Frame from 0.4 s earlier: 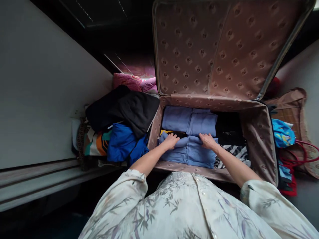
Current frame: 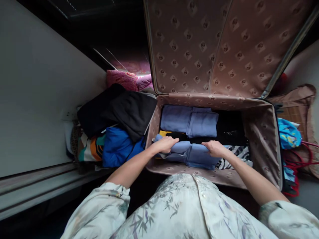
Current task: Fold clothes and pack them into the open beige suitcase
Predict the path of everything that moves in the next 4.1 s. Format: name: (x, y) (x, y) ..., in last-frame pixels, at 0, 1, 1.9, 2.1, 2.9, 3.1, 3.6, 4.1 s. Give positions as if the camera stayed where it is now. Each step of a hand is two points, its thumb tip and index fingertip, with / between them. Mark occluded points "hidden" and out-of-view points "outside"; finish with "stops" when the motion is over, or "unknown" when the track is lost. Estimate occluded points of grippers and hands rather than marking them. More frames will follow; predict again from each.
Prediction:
light blue garment: (187, 153) (189, 121) (191, 116) (195, 112) (105, 125) (91, 119) (104, 129) (107, 126)
black garment with teal stripe: (192, 139) (192, 139) (192, 139) (192, 139) (192, 139) (192, 139) (192, 139) (192, 147)
left hand: (169, 148)/(176, 144) (175, 129)/(179, 121) (175, 117)/(178, 112) (173, 110)/(176, 106) (39, 174)/(35, 148) (62, 158)/(56, 138) (104, 159)/(94, 146) (176, 155)/(180, 146)
right hand: (209, 152)/(204, 148) (203, 136)/(199, 126) (206, 121)/(206, 113) (218, 113)/(217, 106) (109, 163)/(95, 140) (115, 143)/(97, 127) (149, 150)/(139, 140) (206, 152)/(206, 145)

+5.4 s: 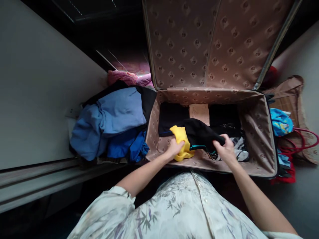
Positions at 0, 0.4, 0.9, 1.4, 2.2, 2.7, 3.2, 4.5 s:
yellow shorts: (182, 143) (191, 127) (172, 129) (175, 129) (203, 141) (235, 124) (274, 104) hidden
black garment with teal stripe: (202, 135) (204, 145) (182, 123) (183, 122) (196, 119) (297, 25) (268, 86) hidden
black and white striped garment: (237, 149) (237, 149) (237, 149) (222, 143) (214, 151) hidden hidden hidden
navy shorts with blue piping: (172, 117) (172, 117) (172, 117) (170, 105) (191, 73) outside (263, 74) (270, 79)
plain black garment: (224, 119) (224, 119) (221, 119) (217, 120) (214, 114) (245, 118) (279, 122) (285, 131)
left hand: (187, 141)/(185, 141) (198, 145)/(198, 137) (170, 126)/(161, 118) (172, 125)/(166, 122) (204, 128)/(201, 122) unknown
right hand: (212, 142)/(214, 141) (196, 158)/(194, 136) (225, 125)/(235, 120) (222, 125)/(224, 123) (207, 126)/(208, 118) outside (285, 118)/(291, 112) unknown

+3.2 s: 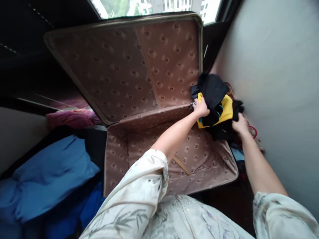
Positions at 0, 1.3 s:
navy shorts with blue piping: (196, 92) (199, 99)
plain black garment: (227, 126) (227, 141)
left hand: (214, 107)/(206, 94) (135, 179)/(135, 176)

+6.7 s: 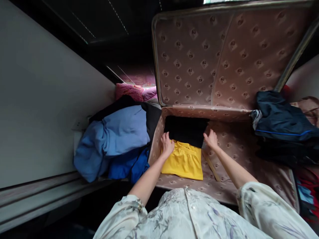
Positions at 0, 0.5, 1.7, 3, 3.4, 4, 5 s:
navy shorts with blue piping: (284, 118) (284, 118) (305, 127) (230, 139) (229, 135) (244, 138) (305, 169)
left hand: (172, 139)/(169, 131) (175, 136)/(175, 127) (196, 174)/(194, 166) (206, 143)/(204, 141) (202, 164)/(201, 163) (206, 166)/(203, 164) (209, 169)/(204, 166)
right hand: (203, 132)/(207, 128) (195, 140)/(196, 127) (270, 124)/(279, 112) (228, 151)/(226, 139) (228, 153)/(222, 144) (233, 159)/(227, 149) (281, 121)/(280, 115)

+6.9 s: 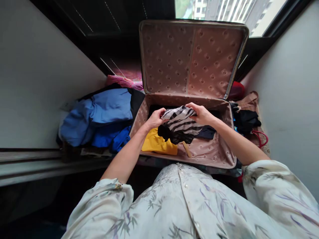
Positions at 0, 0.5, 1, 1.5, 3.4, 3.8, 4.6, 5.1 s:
black and white striped garment: (179, 124) (196, 141) (195, 142) (198, 143) (199, 145) stops
left hand: (170, 120)/(166, 117) (191, 156)/(195, 150) (178, 152)/(185, 146) (189, 144)/(190, 144) (190, 145)/(196, 136) (189, 153)/(198, 141) (183, 154)/(193, 148) (186, 152)/(190, 153)
right hand: (191, 118)/(185, 111) (218, 146)/(215, 146) (209, 150)/(209, 144) (210, 151)/(206, 146) (216, 150)/(217, 140) (207, 157)/(204, 139) (209, 157)/(207, 152) (206, 155)/(203, 153)

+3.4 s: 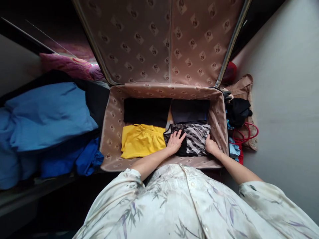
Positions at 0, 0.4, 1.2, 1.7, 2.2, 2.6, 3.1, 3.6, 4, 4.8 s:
black and white striped garment: (189, 139) (188, 139) (189, 138) (187, 139) (199, 140) stops
plain black garment: (239, 112) (239, 112) (239, 112) (239, 112) (238, 112) (262, 98) (184, 150) (173, 138) (173, 138) (169, 138)
left hand: (180, 144)/(186, 133) (179, 151)/(188, 136) (174, 154)/(183, 145) (176, 150)/(181, 150) (177, 149)/(180, 144) (170, 146)/(172, 142) (176, 158)/(174, 138) (162, 139)/(159, 137) (164, 137)/(164, 128) (157, 136)/(156, 123)
right hand: (207, 145)/(208, 134) (198, 152)/(194, 134) (200, 152)/(197, 146) (197, 151)/(194, 148) (236, 114)/(247, 113) (267, 106)/(276, 95) (186, 150)/(179, 141) (172, 124)/(172, 117) (175, 128)/(173, 124) (179, 131)/(174, 118)

